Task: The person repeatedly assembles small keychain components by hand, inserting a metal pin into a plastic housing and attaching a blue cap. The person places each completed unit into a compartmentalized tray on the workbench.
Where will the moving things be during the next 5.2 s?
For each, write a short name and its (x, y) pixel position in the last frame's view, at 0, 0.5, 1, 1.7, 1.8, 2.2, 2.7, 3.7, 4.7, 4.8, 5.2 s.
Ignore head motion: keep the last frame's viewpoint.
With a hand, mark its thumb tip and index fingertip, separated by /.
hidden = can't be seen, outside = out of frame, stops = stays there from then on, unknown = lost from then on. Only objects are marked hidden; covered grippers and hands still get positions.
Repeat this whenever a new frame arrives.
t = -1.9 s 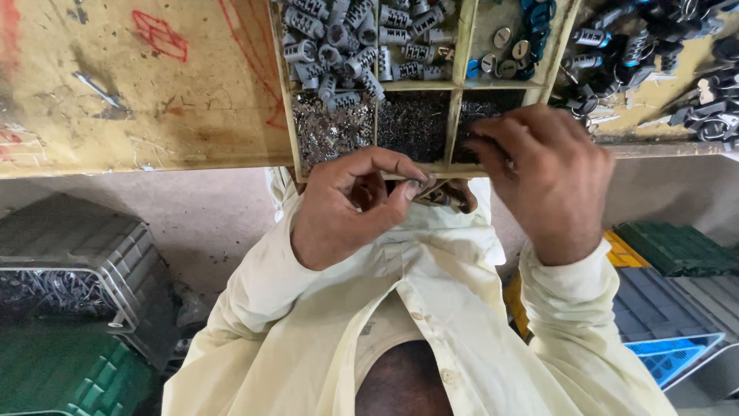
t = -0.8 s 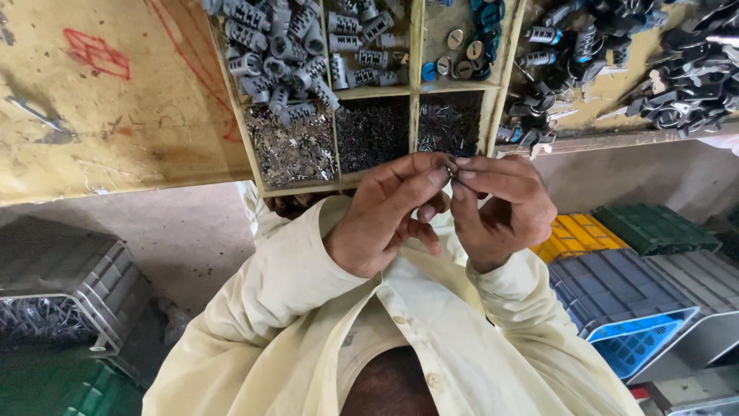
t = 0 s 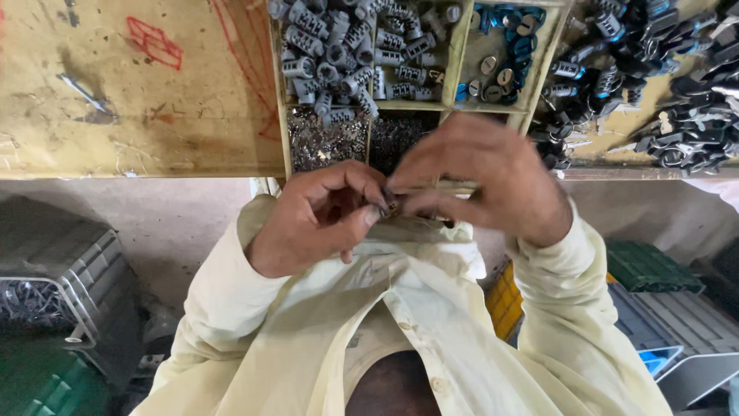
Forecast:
small metal shutter and pin: (387, 206) (390, 186) (433, 200) hidden hidden hidden hidden hidden hidden hidden hidden
gray slotted lock housing: hidden (432, 73) (442, 194) (430, 167) (458, 172) (407, 181) (461, 185) (523, 165) (589, 127) hidden hidden
blue cap: hidden hidden hidden hidden hidden hidden (474, 178) (538, 167) hidden hidden hidden
black-headed key: hidden hidden hidden hidden hidden hidden hidden (586, 132) (594, 133) (604, 114) hidden
left hand: (370, 216)/(378, 202) (390, 201)/(385, 182) (417, 209)/(412, 191) (423, 196)/(412, 172) (442, 208)/(447, 178) (404, 205)/(414, 180) (453, 203)/(466, 169) (523, 183)/(540, 153) (602, 144)/(621, 94) (603, 152)/(632, 87) (368, 175)/(356, 156)
right hand: (409, 211)/(402, 183) (435, 92)/(442, 64) (446, 197)/(458, 176) (449, 184)/(454, 166) (454, 188)/(476, 174) (464, 144)/(471, 146) (482, 187)/(503, 163) (577, 141)/(603, 131) (585, 144)/(603, 132) (606, 130)/(628, 114) (429, 169)/(423, 148)

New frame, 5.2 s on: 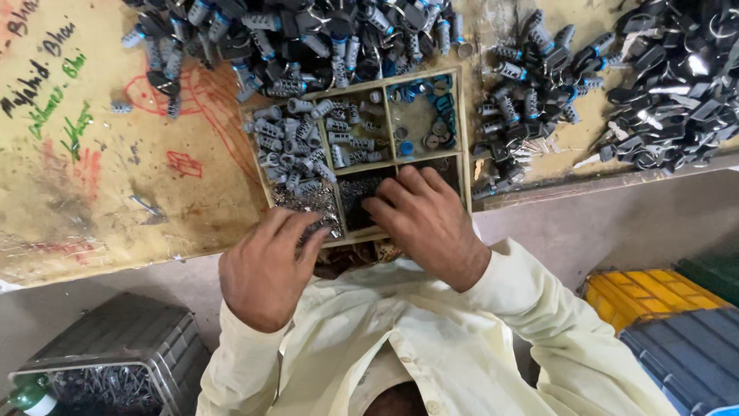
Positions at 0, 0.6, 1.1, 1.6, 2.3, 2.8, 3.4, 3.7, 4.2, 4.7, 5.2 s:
small metal shutter and pin: hidden hidden (330, 226) (357, 231) (365, 238) (358, 233) (368, 224) (381, 213) (377, 206) (350, 242) (335, 227)
left hand: (330, 232)/(319, 220) (320, 235)/(310, 225) (321, 235)/(318, 222) (345, 240)/(348, 228) (351, 241)/(358, 230) (348, 247)/(352, 226) (362, 238)/(360, 223) (374, 210)/(390, 210) (369, 212)/(385, 209) (347, 253)/(347, 236) (336, 234)/(332, 224)
right hand: (385, 218)/(372, 203) (362, 223)/(363, 210) (359, 227)/(361, 216) (368, 249)/(368, 236) (374, 247)/(374, 240) (371, 243)/(380, 224) (415, 207)/(415, 193) (388, 227)/(392, 223) (385, 223)/(387, 219) (359, 250)/(354, 241) (370, 159)/(355, 135)

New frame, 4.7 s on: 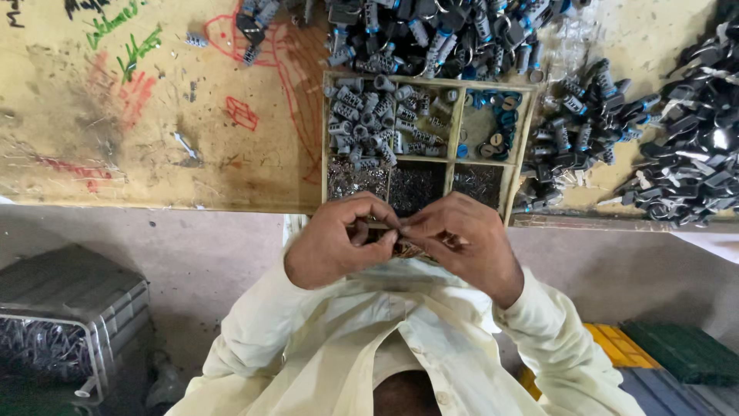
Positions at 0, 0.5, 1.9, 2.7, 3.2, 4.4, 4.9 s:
small metal shutter and pin: (398, 230) (389, 212) hidden hidden hidden hidden hidden
gray slotted lock housing: hidden (428, 142) (435, 243) (448, 221) (452, 232) (534, 195) (537, 195)
blue cap: hidden hidden hidden (468, 229) (464, 234) (547, 199) (549, 198)
left hand: (390, 241)/(392, 225) (389, 219)/(387, 209) (423, 250)/(435, 224) (442, 238)/(456, 207) (441, 245)/(454, 217) (541, 207)/(547, 188) (551, 206)/(549, 187)
right hand: (407, 239)/(409, 229) (438, 155)/(436, 128) (429, 252)/(447, 248) (474, 236)/(474, 225) (468, 239)/(473, 224) (556, 216)/(565, 205) (543, 212)/(553, 199)

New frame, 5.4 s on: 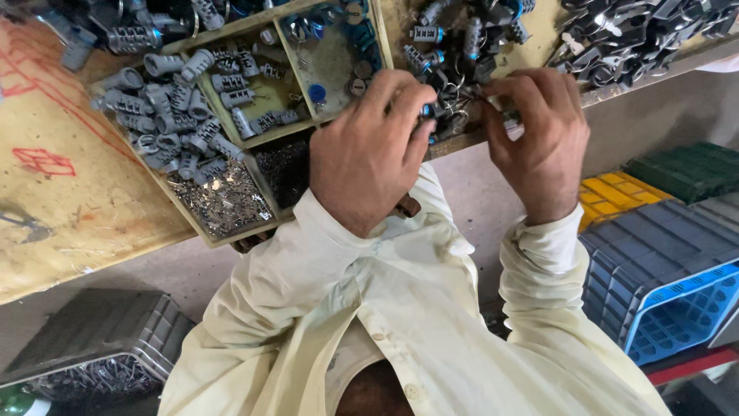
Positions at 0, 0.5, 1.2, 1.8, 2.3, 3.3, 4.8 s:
left hand: (430, 126)/(424, 103) (443, 163)/(439, 136) (289, 221)/(282, 208) (265, 231)/(254, 221) (258, 233)/(249, 223) (239, 241)/(232, 231) (249, 255)/(242, 242)
right hand: (493, 101)/(498, 90) (522, 64)/(521, 42) (529, 58)/(519, 35) (512, 50)/(516, 27) (525, 59)/(520, 35) (298, 219)/(289, 206) (321, 201)/(321, 186)

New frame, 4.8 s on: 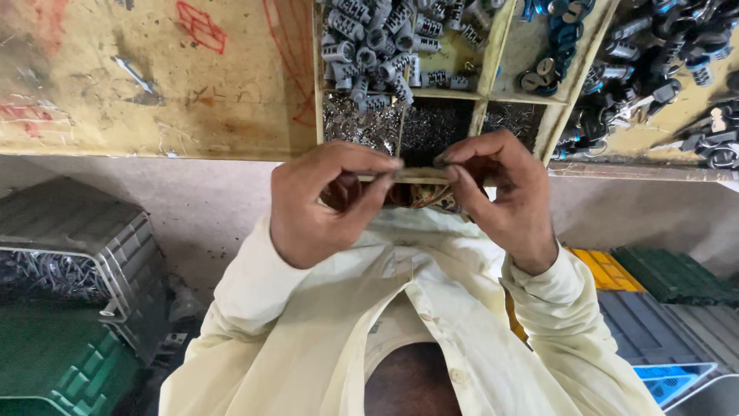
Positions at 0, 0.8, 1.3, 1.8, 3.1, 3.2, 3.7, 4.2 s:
small metal shutter and pin: (396, 171) (451, 180) (447, 181) (430, 178) (509, 175) (511, 174) (469, 187) (383, 173)
left hand: (387, 191)/(388, 176) (431, 189)/(440, 171) (433, 188)/(440, 169) (418, 186)/(423, 173) (493, 178)/(506, 177) (493, 179)/(505, 179) (465, 200)/(461, 181) (375, 187)/(380, 171)
right hand: (452, 172)/(460, 159) (472, 183)/(472, 176) (455, 187)/(462, 180) (460, 162)/(462, 149) (516, 181)/(536, 180) (513, 180)/(536, 181) (482, 193)/(491, 187) (417, 180)/(408, 155)

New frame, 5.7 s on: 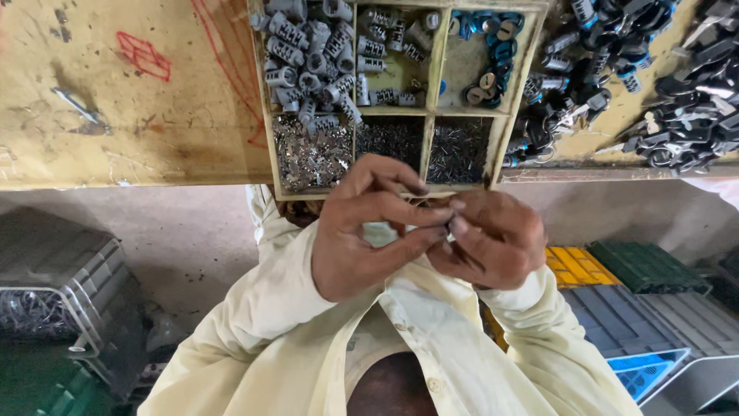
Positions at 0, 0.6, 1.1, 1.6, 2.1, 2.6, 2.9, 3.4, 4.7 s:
gray slotted lock housing: (451, 225) (411, 194) (421, 188) (422, 200) (418, 226) (543, 154) (570, 126) (562, 117) (515, 180)
blue cap: hidden hidden (482, 136) (427, 187) (425, 230) (559, 159) (588, 130) (578, 121) (525, 189)
black-headed key: hidden hidden hidden hidden hidden (605, 113) (601, 137) (582, 131) hidden
left hand: (429, 239)/(436, 207) (401, 226)/(414, 195) (414, 217)/(426, 168) (412, 214)/(422, 181) (418, 249)/(430, 218) (534, 184)/(552, 153) (576, 138)/(591, 114) (583, 130)/(578, 111) (510, 185)/(530, 170)
right hand: (426, 229)/(453, 220) (505, 68)/(513, 52) (490, 138)/(506, 126) (440, 191)/(445, 180) (438, 234)/(439, 225) (603, 141)/(626, 118) (596, 139)/(628, 130) (587, 136)/(606, 127) (519, 201)/(549, 175)

